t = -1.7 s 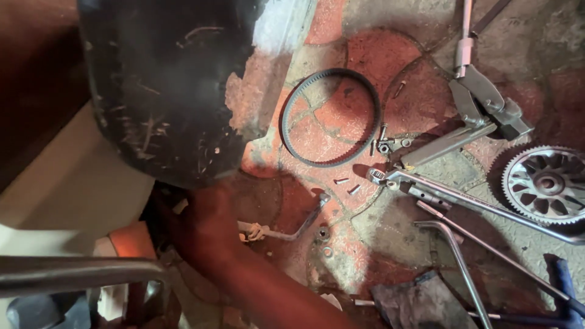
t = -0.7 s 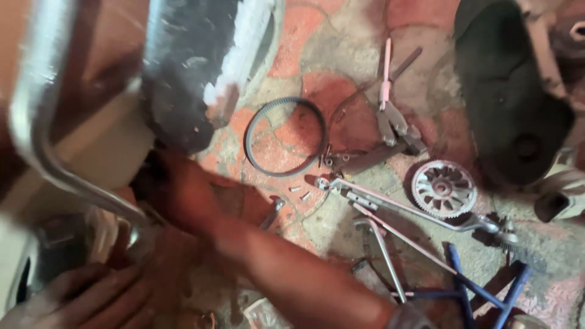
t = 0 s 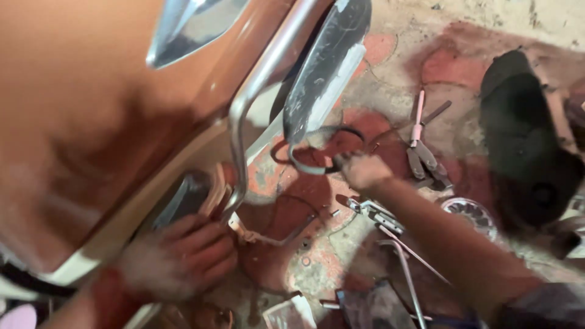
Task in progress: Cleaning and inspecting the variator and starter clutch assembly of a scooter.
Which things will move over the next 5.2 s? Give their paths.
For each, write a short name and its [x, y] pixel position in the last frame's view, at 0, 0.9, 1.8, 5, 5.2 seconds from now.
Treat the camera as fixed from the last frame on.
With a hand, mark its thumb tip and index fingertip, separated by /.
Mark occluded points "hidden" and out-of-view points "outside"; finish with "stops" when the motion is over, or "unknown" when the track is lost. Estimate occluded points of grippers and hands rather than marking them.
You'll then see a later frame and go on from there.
black toothed drive belt: [327, 151] [367, 310] [390, 273] hidden hidden
left hand: [214, 268]/[228, 253] [307, 303]/[299, 262] [375, 307]/[367, 280] unknown
right hand: [347, 177]/[343, 160] [497, 260]/[481, 246] [383, 313]/[383, 289] [299, 206]/[303, 221] [359, 273]/[344, 252]

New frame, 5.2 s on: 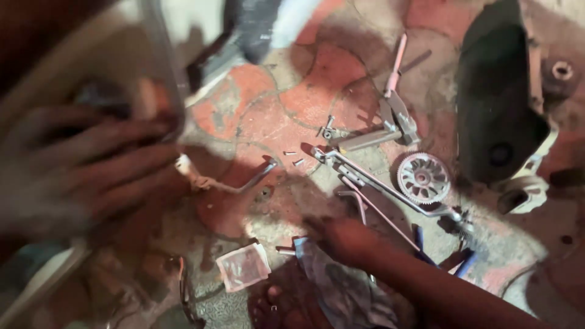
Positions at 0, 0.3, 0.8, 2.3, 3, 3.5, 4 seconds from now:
finned variator pulley plate: [422, 177] [422, 177] [422, 177] [422, 177] [411, 175] [370, 176] [356, 220]
dirty blue-grey rag: [343, 288] [339, 315] [327, 285] [358, 263] [158, 171] [167, 167] [171, 175]
left hand: [79, 182]/[98, 160] [145, 197]/[181, 170] [307, 231]/[298, 208] [352, 236]/[344, 222] [141, 213]/[166, 207] [151, 208]/[177, 202] [154, 211]/[174, 204]
right hand: [321, 241]/[308, 219] [351, 303]/[349, 296] [362, 258]/[325, 239] [346, 230]/[346, 213] [389, 186]/[436, 156] [388, 172]/[380, 150] [407, 176]/[328, 160]

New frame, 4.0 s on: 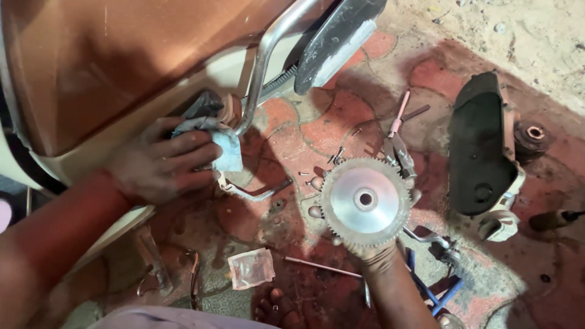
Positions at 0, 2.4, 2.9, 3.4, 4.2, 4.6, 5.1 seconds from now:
finned variator pulley plate: [365, 200] [282, 162] [305, 168] [304, 181] [281, 169] [269, 163] [269, 163]
dirty blue-grey rag: [212, 144] hidden hidden [162, 189] [280, 173] [358, 240] [349, 268]
starter clutch pinion gear: [446, 254] hidden hidden hidden [437, 240] [441, 241] [446, 242]
right hand: [412, 176]/[343, 156] [283, 166]/[295, 148] [297, 177]/[315, 155] [297, 184]/[305, 163] [410, 219]/[412, 219] [339, 230]/[343, 236] [422, 233]/[448, 230]

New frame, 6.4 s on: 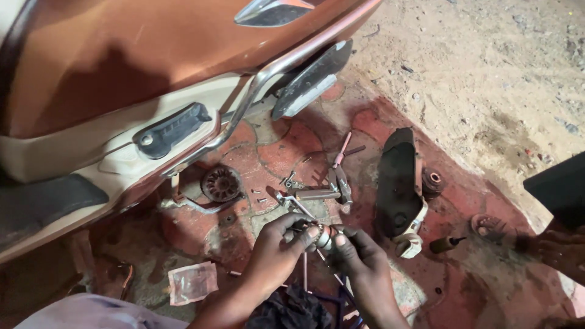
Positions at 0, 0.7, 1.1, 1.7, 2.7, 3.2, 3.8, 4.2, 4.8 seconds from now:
starter clutch pinion gear: [321, 236] [314, 220] [308, 209] [304, 200] [301, 233] stops
small oil bottle with nozzle: [444, 244] [444, 244] [451, 239] [474, 145] [296, 255] [276, 261] [294, 247] [300, 245] [295, 245]
left hand: [315, 232]/[316, 228] [307, 216]/[309, 211] [300, 202]/[298, 199] [307, 197]/[300, 193] [303, 217]/[293, 211] [302, 219]/[293, 214] [304, 223]/[296, 214] [305, 224]/[301, 215] [303, 221]/[303, 213]
right hand: [342, 240]/[335, 229] [475, 201]/[475, 211] [438, 239]/[460, 245] [462, 157]/[478, 146] [356, 228]/[340, 213] [345, 232]/[332, 221] [357, 224]/[344, 212] [358, 217]/[350, 210] [357, 213]/[355, 208]

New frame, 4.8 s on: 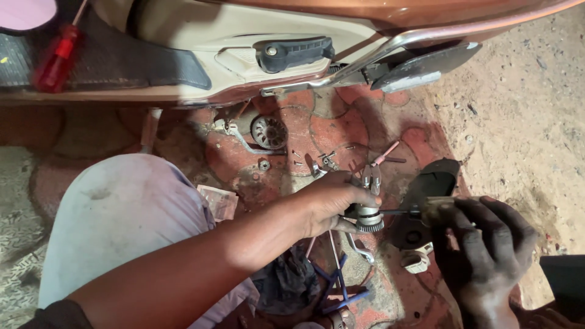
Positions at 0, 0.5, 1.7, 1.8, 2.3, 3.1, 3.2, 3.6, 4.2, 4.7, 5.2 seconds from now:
starter clutch pinion gear: [368, 215] [367, 217] [361, 216] [359, 215] [355, 217] [355, 203] [354, 195] [355, 193] [387, 219] [380, 223] [392, 229]
small oil bottle with nozzle: [437, 212] [430, 215] [400, 212] [399, 212] [400, 212] [403, 210] [406, 217] [358, 251] hidden hidden hidden
left hand: [377, 201]/[373, 195] [376, 201]/[374, 195] [370, 199]/[365, 201] [371, 198]/[367, 202] [366, 199]/[363, 199] [370, 194]/[361, 192] [365, 190]/[363, 190] [363, 183]/[361, 182] [384, 224]/[397, 207] [379, 212]/[375, 208] [391, 223]/[392, 214]
right hand: [442, 216]/[449, 209] [435, 221]/[440, 212] [406, 220]/[405, 211] [406, 220]/[404, 210] [407, 221]/[404, 210] [403, 226]/[416, 206] [395, 232]/[410, 211] [347, 249]/[358, 242] [402, 235]/[399, 220] [377, 248]/[402, 234] [375, 249]/[399, 233]

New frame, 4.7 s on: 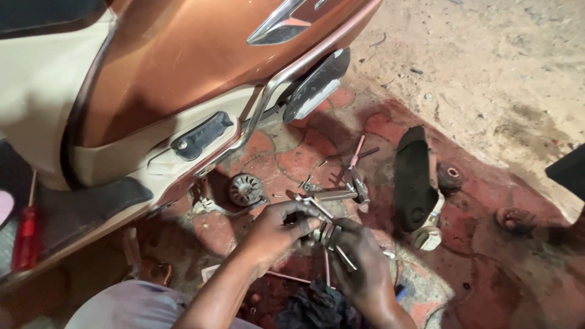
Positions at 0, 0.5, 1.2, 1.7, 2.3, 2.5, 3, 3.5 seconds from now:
starter clutch pinion gear: [322, 231] [331, 232] [332, 229] [332, 225] [337, 230] [329, 226] stops
left hand: [316, 222]/[318, 218] [322, 230]/[323, 220] [325, 236]/[322, 217] [329, 232]/[325, 217] [331, 229]/[329, 216] [326, 224]/[324, 214] [327, 229]/[327, 214] [318, 221]/[309, 207]
right hand: [329, 255]/[341, 232] [331, 255]/[343, 230] [337, 244]/[337, 225] [341, 244]/[346, 221] [358, 228]/[342, 227] [337, 245]/[343, 227] [343, 240]/[336, 229] [355, 230]/[341, 231]

